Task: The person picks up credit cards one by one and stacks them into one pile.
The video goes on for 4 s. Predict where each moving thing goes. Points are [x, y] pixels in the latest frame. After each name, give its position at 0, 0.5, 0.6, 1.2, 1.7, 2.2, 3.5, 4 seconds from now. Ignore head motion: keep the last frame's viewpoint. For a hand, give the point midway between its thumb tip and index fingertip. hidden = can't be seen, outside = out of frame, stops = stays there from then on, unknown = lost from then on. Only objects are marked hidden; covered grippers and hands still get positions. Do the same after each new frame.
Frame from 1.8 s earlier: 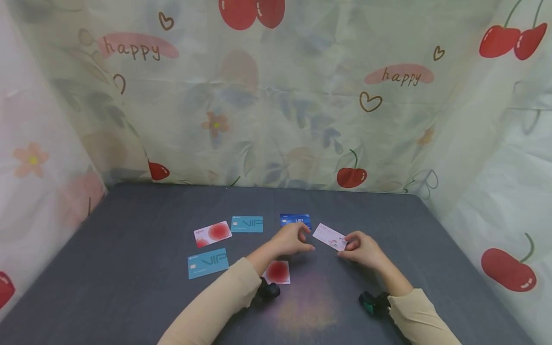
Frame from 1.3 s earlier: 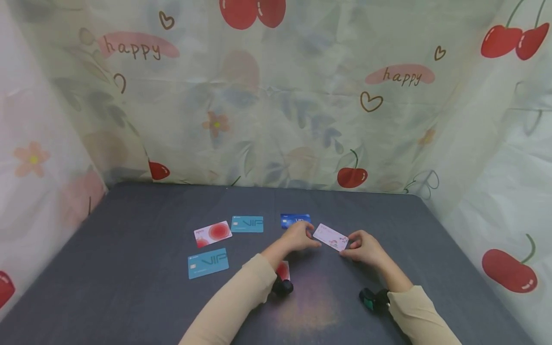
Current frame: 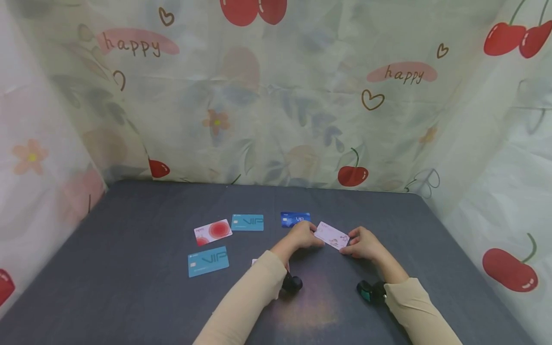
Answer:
pale pink patterned card: [332, 236] [333, 236] [332, 238] [332, 235] [327, 230] [320, 230] [293, 239] [286, 243]
left hand: [319, 235] [320, 234] [320, 234] [319, 231] [312, 226] [303, 226] [277, 235] [270, 237]
right hand: [343, 242] [343, 242] [343, 242] [343, 238] [339, 234] [332, 233] [308, 238] [301, 241]

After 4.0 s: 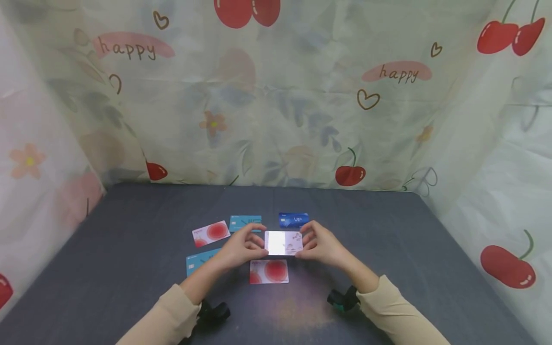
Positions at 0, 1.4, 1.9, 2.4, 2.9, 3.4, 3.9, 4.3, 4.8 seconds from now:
pale pink patterned card: [284, 243] [273, 248] [272, 250] [271, 251] [270, 253] [269, 257] [269, 260] [269, 263] [269, 267]
left hand: [268, 238] [256, 245] [255, 246] [254, 247] [254, 249] [254, 252] [253, 255] [254, 258] [254, 262]
right hand: [299, 241] [289, 246] [288, 246] [287, 248] [286, 250] [286, 254] [285, 256] [285, 259] [285, 262]

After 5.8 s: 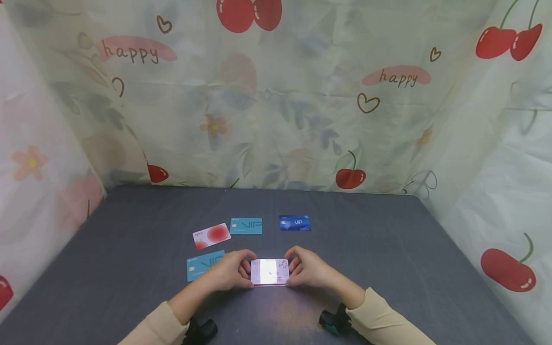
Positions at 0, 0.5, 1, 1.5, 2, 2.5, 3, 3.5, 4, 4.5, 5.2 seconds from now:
left hand: [257, 269] [257, 269] [257, 270] [257, 270] [257, 270] [257, 269] [257, 264] [261, 253] [268, 245] [274, 232] [280, 225]
right hand: [285, 267] [285, 268] [285, 269] [285, 270] [285, 270] [284, 270] [286, 266] [290, 256] [296, 246] [304, 235] [306, 224]

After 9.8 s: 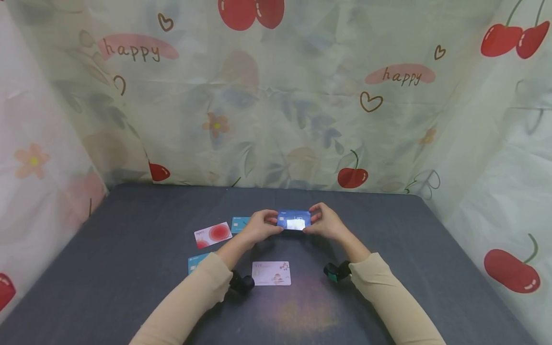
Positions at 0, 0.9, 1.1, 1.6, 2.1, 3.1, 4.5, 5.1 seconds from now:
dark blue VIP card: [294, 220] [289, 222] [286, 224] [281, 227] [278, 230] [273, 236] [271, 246] [271, 249]
left hand: [280, 219] [274, 219] [271, 221] [267, 224] [263, 227] [258, 233] [255, 242] [256, 245]
right hand: [306, 220] [301, 220] [299, 222] [295, 225] [292, 227] [288, 233] [286, 243] [286, 247]

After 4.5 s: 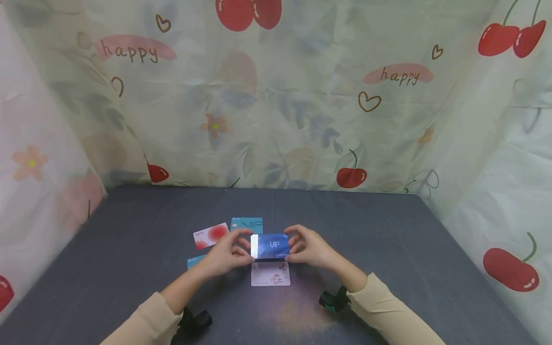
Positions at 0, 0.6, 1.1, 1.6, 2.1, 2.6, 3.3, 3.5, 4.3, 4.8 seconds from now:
dark blue VIP card: [270, 246] [270, 249] [270, 252] [270, 255] [270, 261] [271, 266] [271, 270] stops
left hand: [254, 242] [254, 245] [255, 249] [255, 253] [255, 258] [256, 264] [257, 267] stops
right hand: [285, 243] [285, 247] [285, 249] [285, 252] [286, 257] [286, 261] [286, 265] stops

